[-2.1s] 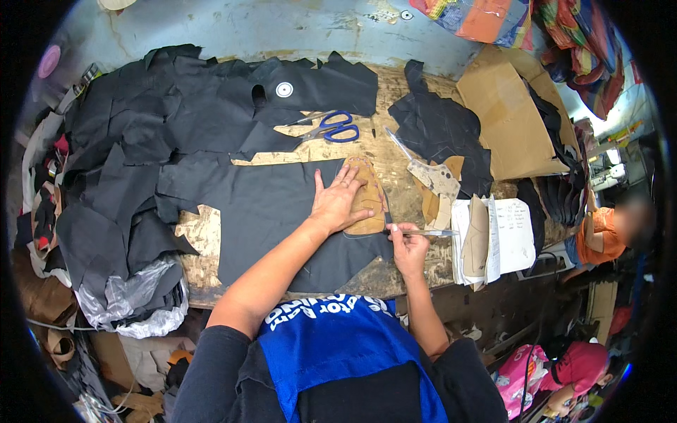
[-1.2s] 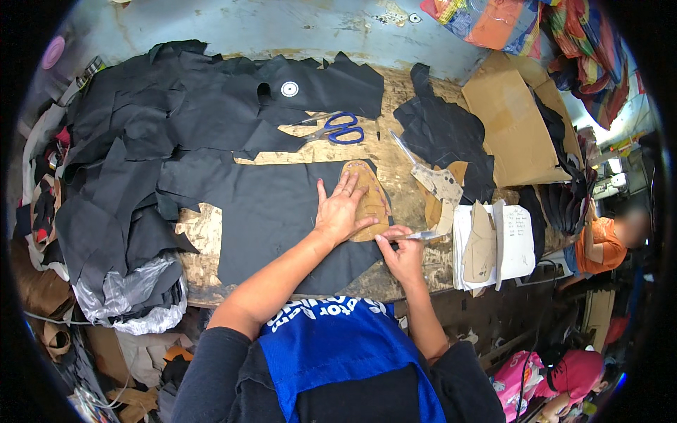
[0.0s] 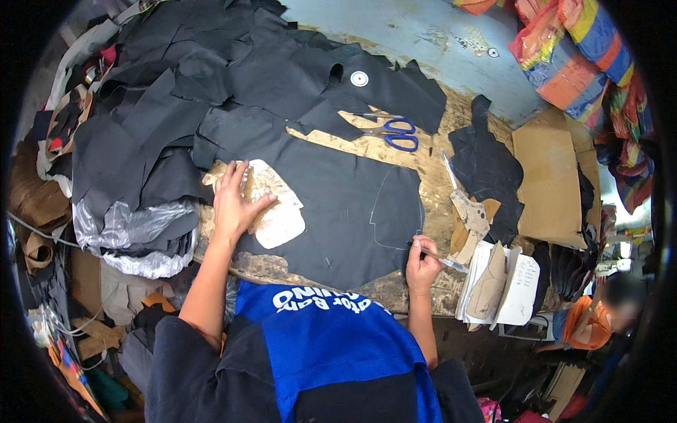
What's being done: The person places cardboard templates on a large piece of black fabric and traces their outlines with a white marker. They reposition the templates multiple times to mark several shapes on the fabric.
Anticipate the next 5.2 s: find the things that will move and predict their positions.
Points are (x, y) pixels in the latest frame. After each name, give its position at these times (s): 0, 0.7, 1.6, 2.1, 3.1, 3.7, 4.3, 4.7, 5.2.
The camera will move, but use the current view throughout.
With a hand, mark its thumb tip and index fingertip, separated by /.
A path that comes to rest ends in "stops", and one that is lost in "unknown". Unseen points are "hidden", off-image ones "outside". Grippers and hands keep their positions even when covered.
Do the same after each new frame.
wide brown cardboard template: (271, 205) (304, 153) (309, 162) (260, 141) (243, 156) (219, 176) (309, 183) (323, 209) (321, 214)
white marker pen: (439, 258) (435, 260) (440, 258) (440, 259) (443, 271) (420, 263) (387, 273) (347, 243) (348, 256)
black fabric sheet with traced outlines: (330, 211) (330, 211) (330, 211) (330, 211) (363, 218) (361, 219) (363, 214) stops
left hand: (270, 199)/(243, 163) (253, 175)/(250, 160) (258, 184)/(266, 164) (215, 175)/(221, 155) (215, 189)/(218, 167) (190, 140)/(200, 131) (286, 206)/(287, 197) (293, 244)/(281, 216) (296, 253)/(292, 221)
right hand: (416, 241)/(417, 243) (412, 242)/(415, 245) (416, 242)/(416, 245) (419, 242)/(418, 244) (451, 247)/(459, 249) (431, 237)/(437, 239) (391, 237)/(397, 236) (330, 239)/(344, 219) (340, 235)/(340, 227)

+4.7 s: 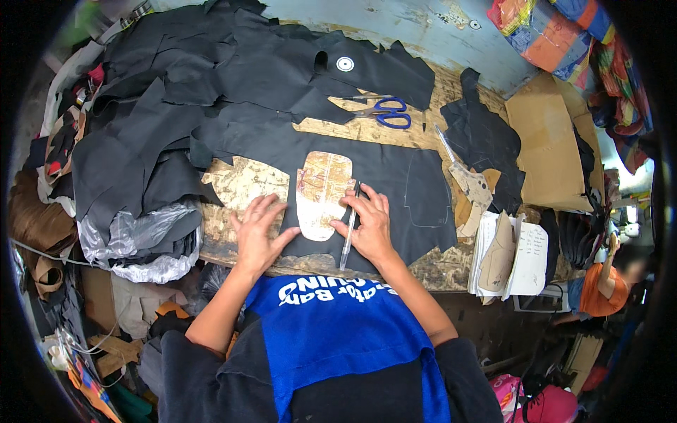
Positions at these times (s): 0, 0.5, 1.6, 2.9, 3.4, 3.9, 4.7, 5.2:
wide brown cardboard template: (323, 195) (322, 199) (326, 180) (332, 197) (328, 203) (327, 200) (269, 154) (269, 186)
white marker pen: (350, 226) (352, 239) (309, 195) (374, 158) (392, 185) (312, 248) (403, 188) (378, 171)
left hand: (297, 233)/(282, 206) (301, 242)/(294, 211) (323, 251)/(331, 233) (324, 225)/(332, 189) (310, 210)/(330, 185) (310, 207)/(328, 185) (252, 143)/(246, 126) (244, 170)/(243, 153)
right hand: (333, 224)/(344, 203) (342, 219)/(341, 211) (295, 222)/(301, 219) (348, 160)/(353, 162) (360, 182)/(362, 185) (306, 254)/(309, 248) (369, 180)/(370, 179) (347, 170)/(350, 169)

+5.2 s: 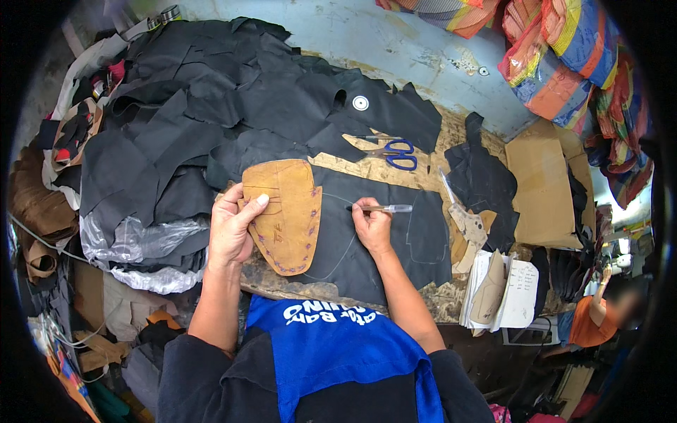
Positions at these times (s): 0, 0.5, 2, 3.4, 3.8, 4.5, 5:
wide brown cardboard template: (285, 215) (292, 209) (257, 226) stops
white marker pen: (383, 208) (388, 208) (447, 255) (471, 268) (480, 242) (509, 255) (531, 233)
pale cardboard template with holes: (468, 224) (468, 224) (468, 224) (468, 224) (467, 223) (509, 219) (521, 198)
black fabric sheet with traced outlines: (349, 238) (349, 238) (349, 238) (349, 238) (368, 234) (351, 230) (353, 228)
left hand: (264, 198)/(264, 181) (260, 190)/(271, 177) outside (339, 299)/(324, 279) (307, 243)/(293, 211) (285, 207)/(279, 171) (285, 203)/(280, 176)
right hand: (355, 205)/(357, 205) (359, 202)/(361, 203) (437, 237)/(430, 234) (475, 242)/(482, 236) (470, 238)/(490, 227) (509, 233)/(515, 231) (522, 210)/(527, 209)

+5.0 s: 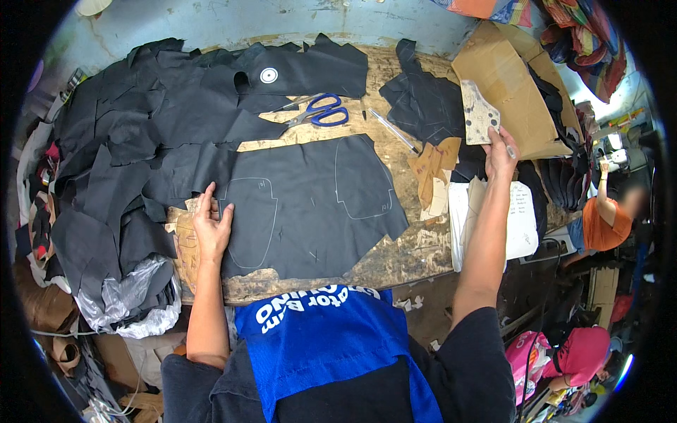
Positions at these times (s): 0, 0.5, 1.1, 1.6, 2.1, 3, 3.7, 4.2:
white marker pen: (508, 149) (497, 139) (441, 171) (418, 171) (429, 181) (407, 205) (430, 216) (375, 237)
curved brown cardboard template: (433, 166) (433, 166) (437, 164) (416, 118) (412, 149) (380, 184) (411, 176) (329, 232)
pale cardboard template with holes: (479, 114) (460, 118) (392, 151) stops
left hand: (228, 207)/(213, 182) (229, 207)/(213, 181) (230, 208)/(215, 182) (232, 208)/(216, 183) (227, 210)/(217, 183) (198, 184)/(183, 164) (188, 194)/(154, 182) (310, 281)/(310, 273)
right hand: (490, 126)/(495, 124) (473, 126)/(477, 121) (443, 175)/(452, 168) (426, 154)/(432, 146) (423, 174)/(437, 164) (393, 207)/(404, 192) (417, 200)/(423, 191) (363, 234)/(368, 220)

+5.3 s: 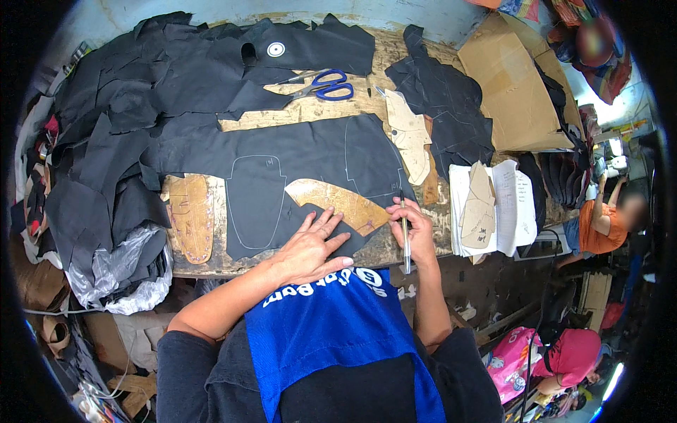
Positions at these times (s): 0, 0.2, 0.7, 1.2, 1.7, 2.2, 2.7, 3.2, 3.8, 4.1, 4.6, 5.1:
white marker pen: (405, 235) (404, 235) (393, 238) (398, 226) (396, 239) (340, 228) (351, 219) (357, 221) (366, 206) (365, 208) (331, 229) (332, 223)
curved brown cardboard template: (341, 202) (340, 202) (341, 215) (366, 186) (341, 232) (301, 178) (305, 174) stops
black fabric sheet with traced outlines: (305, 169) (305, 169) (305, 169) (303, 187) (288, 186) stops
left hand: (348, 263)/(345, 235) (349, 264)/(345, 236) (277, 210)/(257, 189) (247, 215)/(230, 189) (319, 240)/(321, 218) (307, 216)/(292, 179) (308, 210)/(290, 164) unknown
right hand: (392, 222)/(394, 217) (390, 220)/(393, 215) (380, 225)/(393, 213) (387, 217)/(399, 209) (366, 220)/(374, 207) (325, 225)/(334, 211) (331, 220)/(342, 202) (342, 204)/(344, 190) (337, 216)/(337, 218) (336, 219)/(337, 220) (322, 219)/(320, 208) (321, 224)/(328, 203)

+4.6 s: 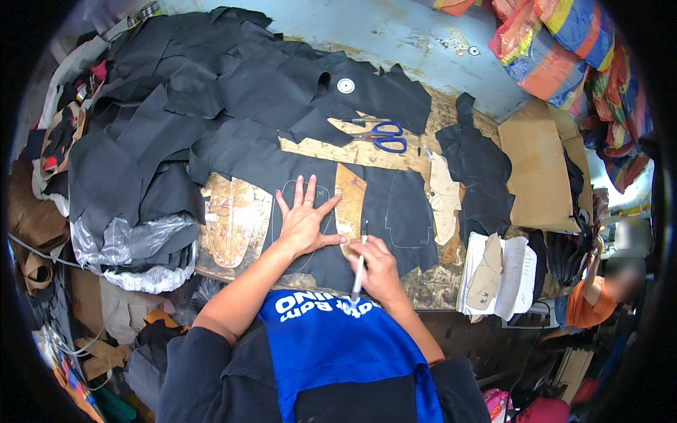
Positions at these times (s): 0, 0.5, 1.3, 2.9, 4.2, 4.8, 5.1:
white marker pen: (360, 266) (360, 262) (398, 256) (367, 224) (478, 258) (483, 121) (449, 176)
curved brown cardboard template: (349, 206) (347, 210) (389, 203) (402, 197) stops
long black fabric offcut: hidden hidden hidden (245, 28) (318, 152) (380, 84) (296, 86)
right hand: (353, 256)/(355, 246) (350, 260)/(362, 243) (387, 250)/(401, 238) (346, 205)/(337, 195) (443, 220)/(458, 187) (463, 108)/(463, 115) (429, 145)/(433, 146)

